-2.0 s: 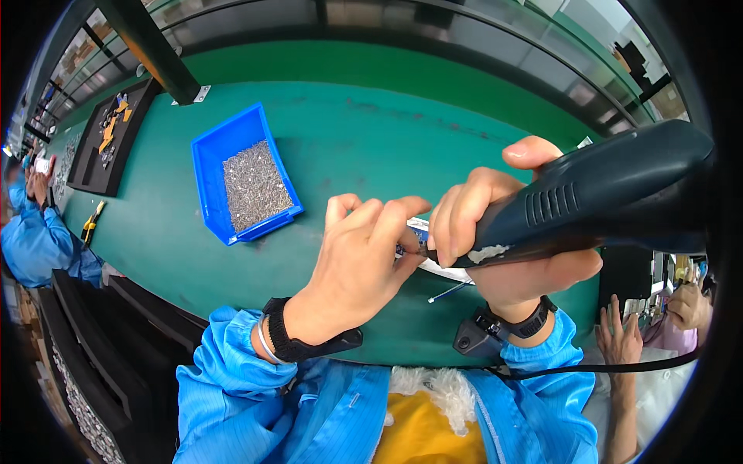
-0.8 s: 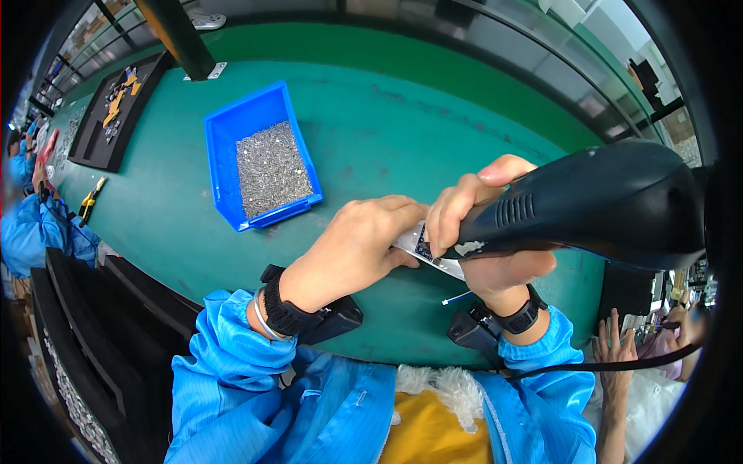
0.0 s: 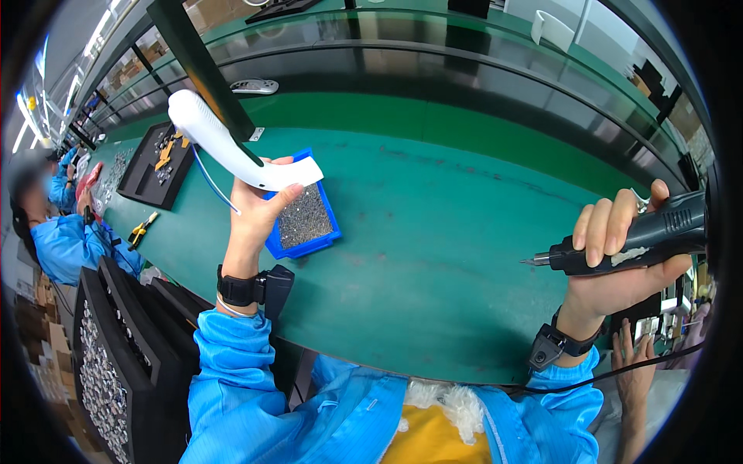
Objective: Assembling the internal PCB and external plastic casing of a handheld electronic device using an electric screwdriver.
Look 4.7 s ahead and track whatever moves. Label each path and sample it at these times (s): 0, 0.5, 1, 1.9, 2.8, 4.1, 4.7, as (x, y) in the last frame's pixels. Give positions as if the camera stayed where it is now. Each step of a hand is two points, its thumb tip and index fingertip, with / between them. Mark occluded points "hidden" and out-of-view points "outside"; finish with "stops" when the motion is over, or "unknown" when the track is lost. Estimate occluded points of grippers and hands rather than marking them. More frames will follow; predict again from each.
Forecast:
black electric screwdriver: (636, 240) (642, 236) (648, 241) (656, 235) (623, 238) (575, 228) (575, 216)
white plastic casing with PCB: (236, 157) (229, 147) (217, 170) (477, 131) (584, 165) stops
white plastic casing with PCB: (253, 87) (253, 87) (253, 87) (253, 87) (323, 86) (461, 272) (461, 272)
left hand: (300, 186)/(276, 162) (294, 183)/(264, 159) (293, 179)/(266, 157) (440, 123)/(448, 114) (313, 82)/(314, 73) (291, 183)/(294, 170) (292, 205)/(288, 200)
right hand: (686, 265)/(653, 164) (687, 261)/(652, 163) (690, 266)/(654, 167) (691, 257)/(656, 171) (621, 266)/(585, 214) (567, 273)/(553, 208) (578, 262)/(535, 210)

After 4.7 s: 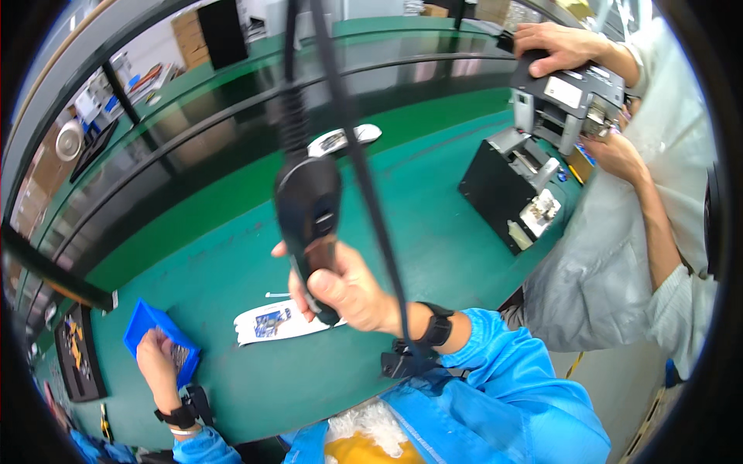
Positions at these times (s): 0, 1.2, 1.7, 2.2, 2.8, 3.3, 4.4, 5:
black electric screwdriver: (310, 226) (308, 228) (294, 223) (291, 221) (304, 236) (299, 247) (284, 224) (281, 230)
left hand: (166, 341)/(161, 340) (206, 325)/(191, 306) (167, 338)/(165, 339) (209, 334)/(211, 321) (295, 325)/(292, 322) (297, 323)/(291, 321) (275, 332)/(269, 329) (275, 331)/(269, 329)
right hand: (320, 275)/(282, 244) (347, 265)/(260, 212) (321, 248)/(262, 219) (322, 243)/(261, 216) (368, 250)/(258, 205) (354, 277)/(257, 206) (299, 258)/(262, 229) (300, 261)/(251, 221)

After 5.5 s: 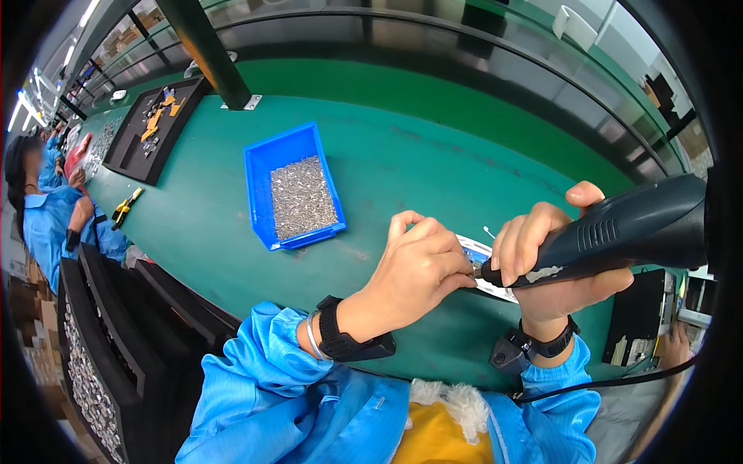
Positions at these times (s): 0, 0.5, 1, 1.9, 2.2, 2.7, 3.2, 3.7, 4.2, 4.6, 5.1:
black electric screwdriver: (604, 235) (603, 220) (583, 203) (580, 198) (655, 257) (640, 238) (606, 209) (608, 225) (594, 220) (642, 259) (640, 258)
white plastic casing with PCB: (476, 264) (476, 264) (466, 260) (463, 262) (509, 185) (490, 104) (625, 164) stops
left hand: (464, 282)/(464, 271) (460, 278)/(468, 224) (449, 278)/(458, 235) (450, 279)/(461, 241) (462, 176)/(478, 156) (455, 102)/(460, 80) (186, 132)/(179, 132) (198, 139)/(194, 143) (335, 125)/(338, 114) (496, 299)/(495, 287) (493, 295)/(510, 248)
right hand: (641, 298)/(565, 177) (631, 278)/(553, 165) (610, 254)/(530, 163) (583, 259)/(512, 174) (682, 299)/(654, 193) (651, 275)/(602, 203) (620, 240)/(571, 174) (612, 253)/(574, 199) (564, 237)/(560, 189) (642, 292)/(606, 221) (635, 292)/(603, 218)

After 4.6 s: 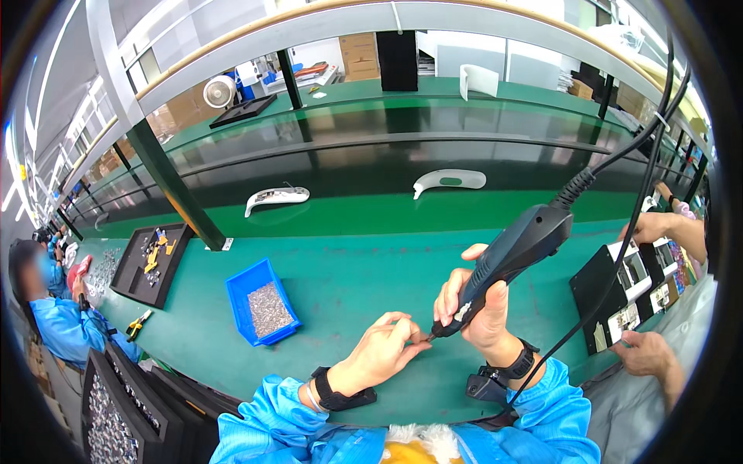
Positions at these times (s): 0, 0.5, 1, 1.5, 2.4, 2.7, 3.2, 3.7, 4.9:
black electric screwdriver: (506, 263) (499, 264) (516, 261) (553, 242) (526, 247) (525, 255) (492, 288) (481, 291) (472, 291)
white plastic casing with PCB: (277, 197) (277, 197) (313, 192) (381, 224) (417, 363) (417, 363) (417, 363) (410, 364) (410, 360)
left hand: (424, 346)/(413, 337) (420, 343)/(410, 305) (303, 192)/(301, 192) (361, 238)/(360, 239) (257, 307)/(255, 299) (261, 298)/(258, 296) (319, 334)/(321, 329) (391, 369)/(390, 364) (390, 370)/(392, 363)
right hand: (509, 288)/(465, 254) (493, 292)/(456, 254) (501, 293)/(466, 257) (556, 270)/(501, 231) (496, 274)/(494, 235) (522, 259)/(499, 232) (509, 312)/(458, 270) (497, 314)/(451, 272) (503, 308)/(447, 272)

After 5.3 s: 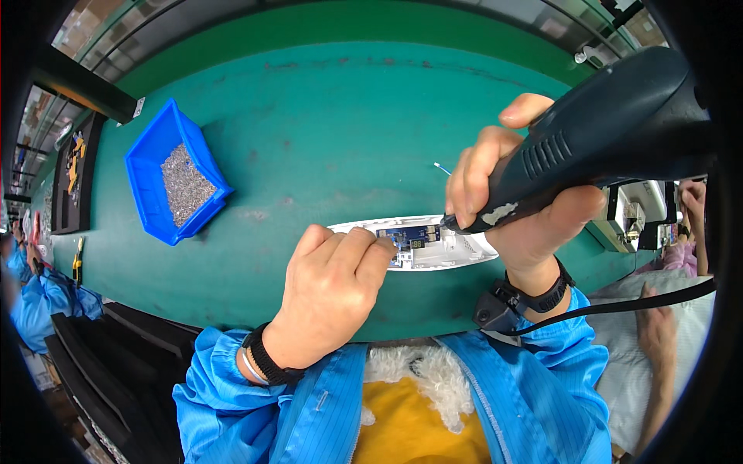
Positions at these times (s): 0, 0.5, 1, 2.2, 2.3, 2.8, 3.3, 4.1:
black electric screwdriver: (575, 145) (624, 212) (593, 194) (545, 220) (542, 211) (664, 176) (600, 161) (624, 148)
white plastic casing with PCB: (412, 244) (401, 248) (401, 248) (373, 259) (373, 262) (448, 26) outside outside
left hand: (383, 260)/(385, 250) (402, 262)/(399, 255) (357, 234)/(343, 230) (367, 232)/(345, 223) (367, 231)/(346, 223) (411, 30)/(402, 29) (350, 12)/(344, 5) (438, 162)/(441, 150)

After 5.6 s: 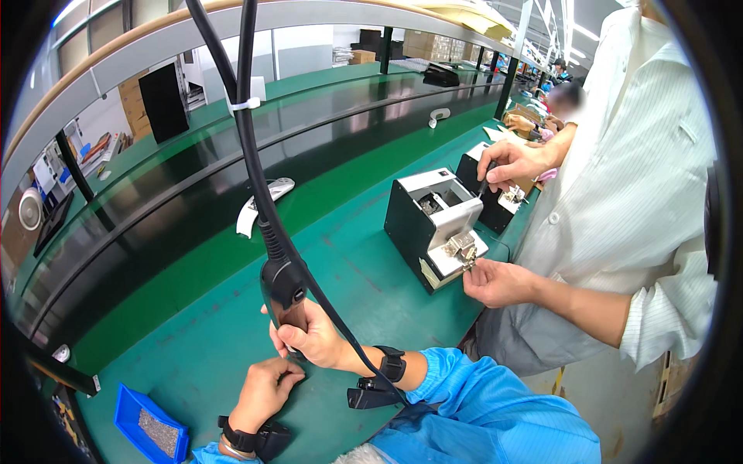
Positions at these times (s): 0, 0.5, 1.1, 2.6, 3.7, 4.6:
black electric screwdriver: (287, 302) (283, 307) (286, 309) (309, 293) (293, 300) (287, 313)
left hand: (299, 378)/(296, 374) (300, 374)/(287, 354) (297, 376)/(277, 342) (298, 372)/(282, 345) (262, 339)/(253, 320) (259, 342)/(249, 321)
right hand: (281, 332)/(265, 307) (278, 337)/(262, 313) (281, 339)/(263, 318) (310, 321)/(276, 302) (292, 331)/(268, 307) (278, 357)/(268, 323)

